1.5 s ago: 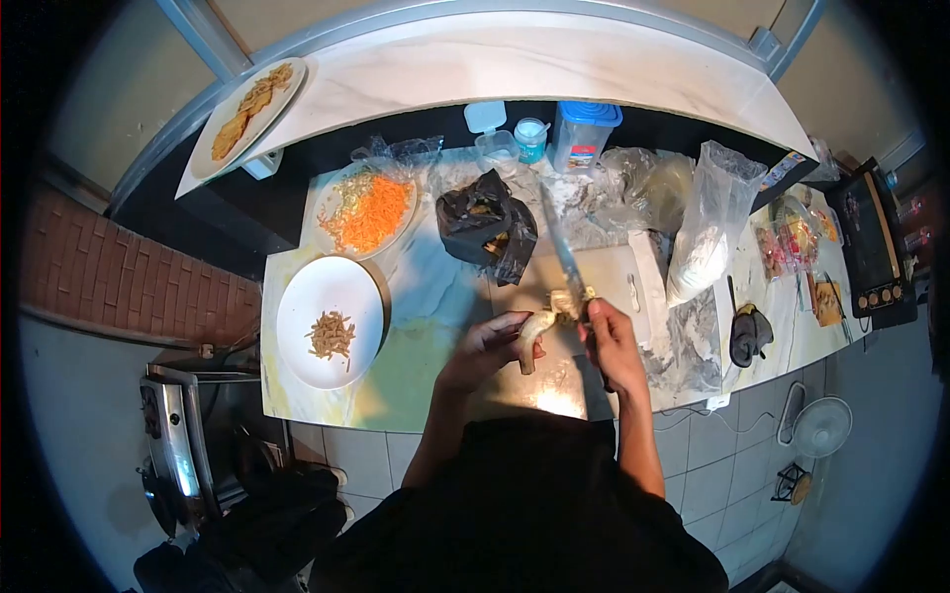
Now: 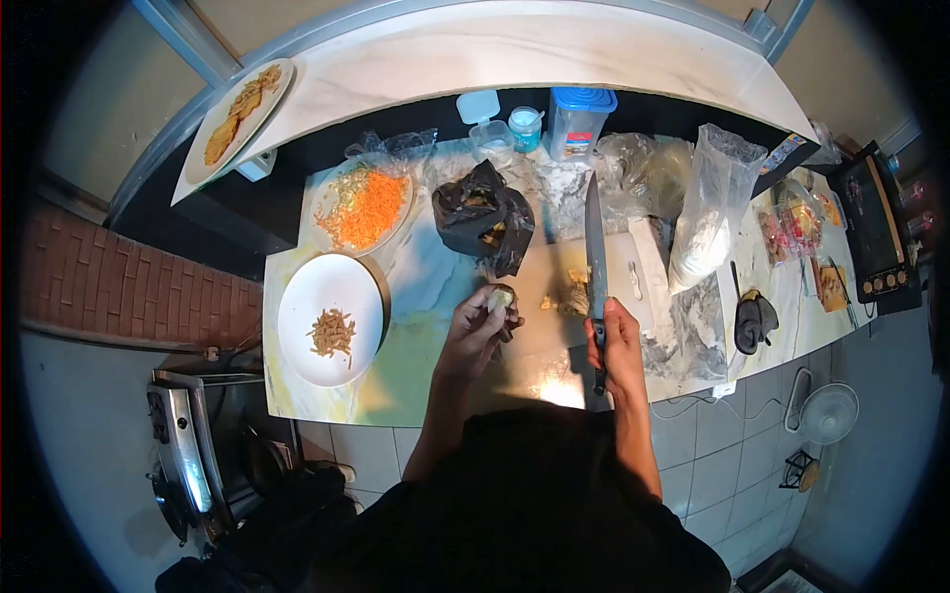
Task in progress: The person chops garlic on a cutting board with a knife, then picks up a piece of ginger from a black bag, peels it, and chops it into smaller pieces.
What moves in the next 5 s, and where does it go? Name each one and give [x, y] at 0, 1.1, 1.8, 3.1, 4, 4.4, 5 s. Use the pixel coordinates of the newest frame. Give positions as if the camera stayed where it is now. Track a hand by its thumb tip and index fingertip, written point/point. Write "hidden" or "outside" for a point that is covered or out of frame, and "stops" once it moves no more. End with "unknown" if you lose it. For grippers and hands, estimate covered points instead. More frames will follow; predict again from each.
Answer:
large kitchen knife with black handle: [597, 274] [487, 186] [519, 234] [551, 263] [552, 264] [554, 268] [542, 280]
long curved pale piece of ginger: [499, 302] [458, 293] [508, 289] [535, 308] [528, 310] [530, 314] [525, 321]
left hand: [500, 304]/[508, 292] [462, 293]/[466, 284] [514, 290]/[514, 275] [543, 314]/[534, 294] [532, 316]/[525, 295] [536, 320]/[529, 296] [531, 330]/[524, 303]
right hand: [610, 297]/[597, 316] [505, 215]/[503, 225] [546, 282]/[533, 272] [582, 304]/[564, 328] [580, 300]/[555, 328] [582, 302]/[551, 335] [576, 308]/[546, 309]

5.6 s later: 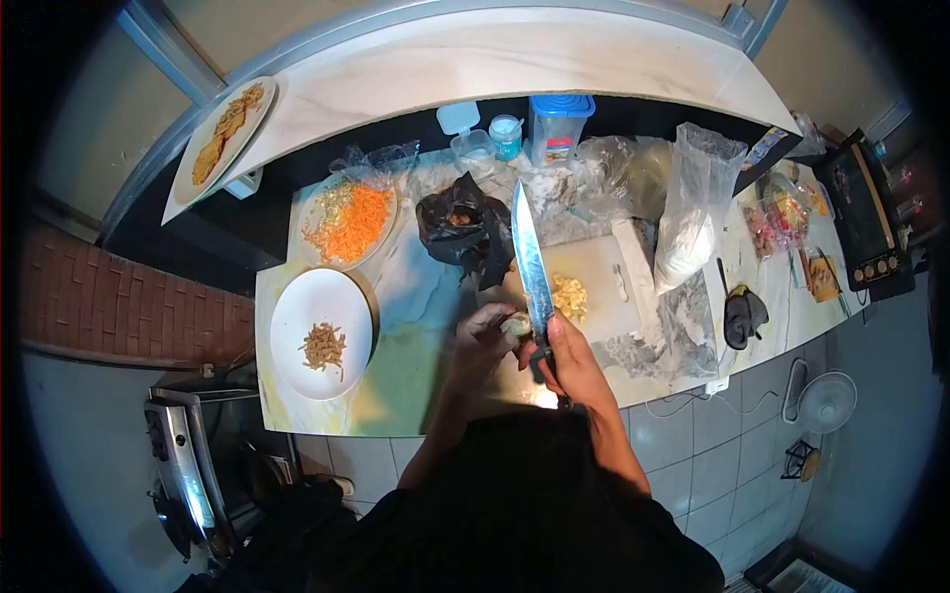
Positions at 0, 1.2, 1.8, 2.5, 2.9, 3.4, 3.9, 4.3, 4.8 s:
large kitchen knife with black handle: [534, 282] [563, 264] [488, 203] [497, 216] [500, 226] [495, 214] [529, 235] [571, 315] [531, 324]
long curved pale piece of ginger: [512, 328] [464, 296] [445, 307] [449, 303] [458, 305] [459, 305] [468, 306] [482, 302] [488, 313]
strip of peel: hidden [537, 301] [484, 256] hidden hidden hidden hidden hidden hidden
left hand: [515, 329]/[512, 308] [445, 292]/[453, 276] [421, 298]/[432, 282] [427, 295]/[443, 280] [437, 296]/[455, 283] [444, 297]/[456, 281] [453, 294]/[466, 279] [483, 302]/[496, 292] [499, 318]/[493, 313]
right hand: [557, 314]/[524, 307] [585, 290]/[554, 314] [498, 226]/[486, 242] [506, 240]/[498, 237] [515, 255]/[509, 248] [517, 242]/[506, 240] [551, 259]/[535, 259] [594, 335]/[583, 349] [552, 349]/[558, 353]

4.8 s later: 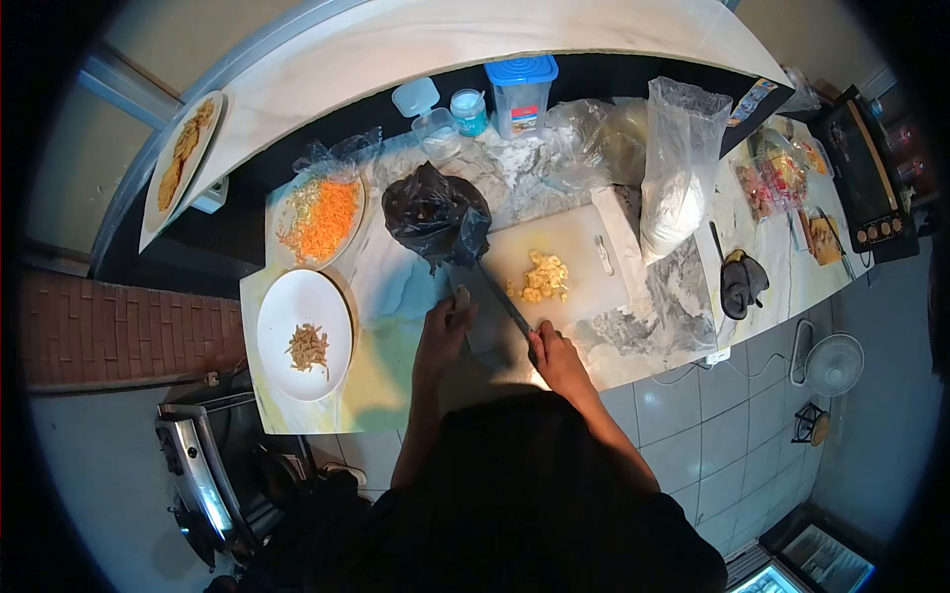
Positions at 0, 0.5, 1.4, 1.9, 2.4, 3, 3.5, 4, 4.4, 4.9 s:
large kitchen knife with black handle: [509, 307] [547, 296] [533, 296] [531, 295] [534, 292] [533, 291] stops
long curved pale piece of ginger: [462, 299] [475, 296] [499, 290] stops
left hand: [472, 304]/[468, 299] [490, 307]/[474, 289] [501, 297]/[504, 274] [495, 298]/[498, 281] [493, 291]/[492, 276] [486, 300]/[478, 279] [486, 301]/[482, 287] stops
right hand: [533, 332]/[540, 335] [557, 323]/[568, 320] [542, 329]/[559, 323] [540, 331]/[551, 329] [541, 328]/[552, 330] [539, 329]/[552, 328] [541, 324]/[554, 324] [535, 328]/[549, 327] [534, 337]/[543, 326] [540, 335]/[551, 317]

